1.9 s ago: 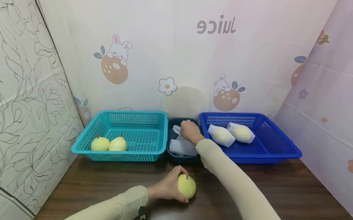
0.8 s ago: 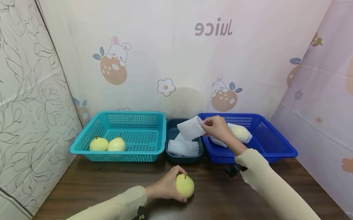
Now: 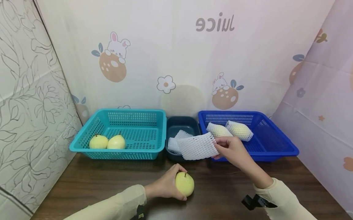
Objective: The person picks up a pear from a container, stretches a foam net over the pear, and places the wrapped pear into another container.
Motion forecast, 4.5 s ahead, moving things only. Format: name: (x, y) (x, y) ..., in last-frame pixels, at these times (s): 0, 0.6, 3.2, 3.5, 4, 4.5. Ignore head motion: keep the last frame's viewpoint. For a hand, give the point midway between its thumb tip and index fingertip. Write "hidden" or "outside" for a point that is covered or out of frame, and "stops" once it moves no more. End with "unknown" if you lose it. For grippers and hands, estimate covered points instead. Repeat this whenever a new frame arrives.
white foam net sleeve: (198, 147) (199, 148) (187, 159) (182, 157) (184, 162) (184, 172)
left hand: (191, 187) (193, 187) (189, 150) (183, 151) (182, 154) (183, 165)

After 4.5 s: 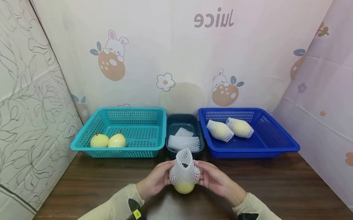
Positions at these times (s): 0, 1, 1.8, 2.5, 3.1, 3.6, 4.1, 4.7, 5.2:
yellow pear: (184, 182) (184, 182) (185, 180) (183, 176) (183, 167) (183, 160) stops
white foam net sleeve: (184, 170) (184, 179) (185, 175) (183, 172) (183, 164) (183, 158) stops
left hand: (183, 162) (180, 172) (180, 170) (179, 166) (179, 161) (181, 159) (180, 157) stops
right hand: (199, 164) (199, 175) (201, 175) (198, 171) (195, 164) (194, 161) (194, 160) (192, 152) (186, 160)

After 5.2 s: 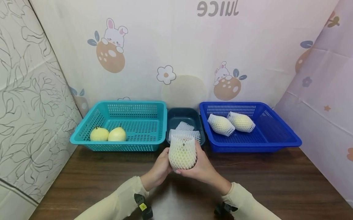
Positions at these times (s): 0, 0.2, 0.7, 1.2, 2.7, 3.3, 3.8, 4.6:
yellow pear: (183, 155) (184, 155) (194, 143) (235, 106) (249, 136) (250, 136) (256, 138) (256, 138)
white foam net sleeve: (183, 153) (184, 153) (194, 140) (235, 103) (246, 136) (247, 136) (257, 138) (257, 138)
left hand: (181, 150) (182, 152) (179, 151) (159, 137) (160, 145) stops
right hand: (187, 155) (188, 155) (199, 142) (239, 108) (255, 138) (256, 136) (228, 135) (220, 148)

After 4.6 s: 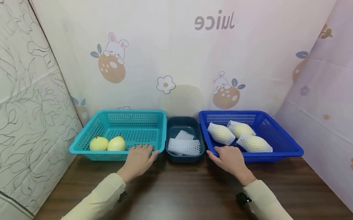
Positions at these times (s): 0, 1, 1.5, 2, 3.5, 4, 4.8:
yellow pear: (116, 145) (118, 143) (119, 143) hidden (142, 132) (165, 152) (182, 176)
left hand: (160, 153) (133, 138) (125, 146) unknown

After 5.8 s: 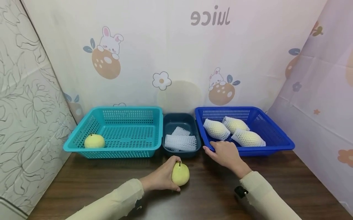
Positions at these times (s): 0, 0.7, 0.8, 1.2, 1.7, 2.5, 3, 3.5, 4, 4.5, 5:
white foam net sleeve: (181, 143) (181, 143) (181, 143) (181, 143) (180, 143) (181, 139) (182, 128) (178, 124) (178, 133) (179, 135) (181, 129)
left hand: (187, 177) (186, 178) (186, 178) (187, 178) (187, 177) (186, 177) (187, 178) (186, 178) (187, 178) (187, 178) (185, 159)
right hand: (215, 150) (205, 125) (202, 125) (192, 129) (181, 137) (183, 135) (187, 124) (188, 120) (190, 129) (191, 131) (193, 126)

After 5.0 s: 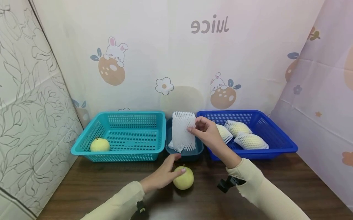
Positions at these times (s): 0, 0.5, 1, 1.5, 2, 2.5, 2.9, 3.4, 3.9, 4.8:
white foam net sleeve: (184, 131) (185, 130) (183, 134) (179, 133) (174, 142) (179, 144) (181, 154) (183, 166) (183, 169) (183, 175)
left hand: (188, 161) (183, 146) (179, 136) (178, 134) (181, 139) (177, 139) (178, 144) (180, 155) (178, 160) (178, 169)
right hand: (196, 128) (197, 127) (193, 133) (190, 140) (188, 143) (195, 139) (195, 146) (197, 161) (198, 165) (198, 170)

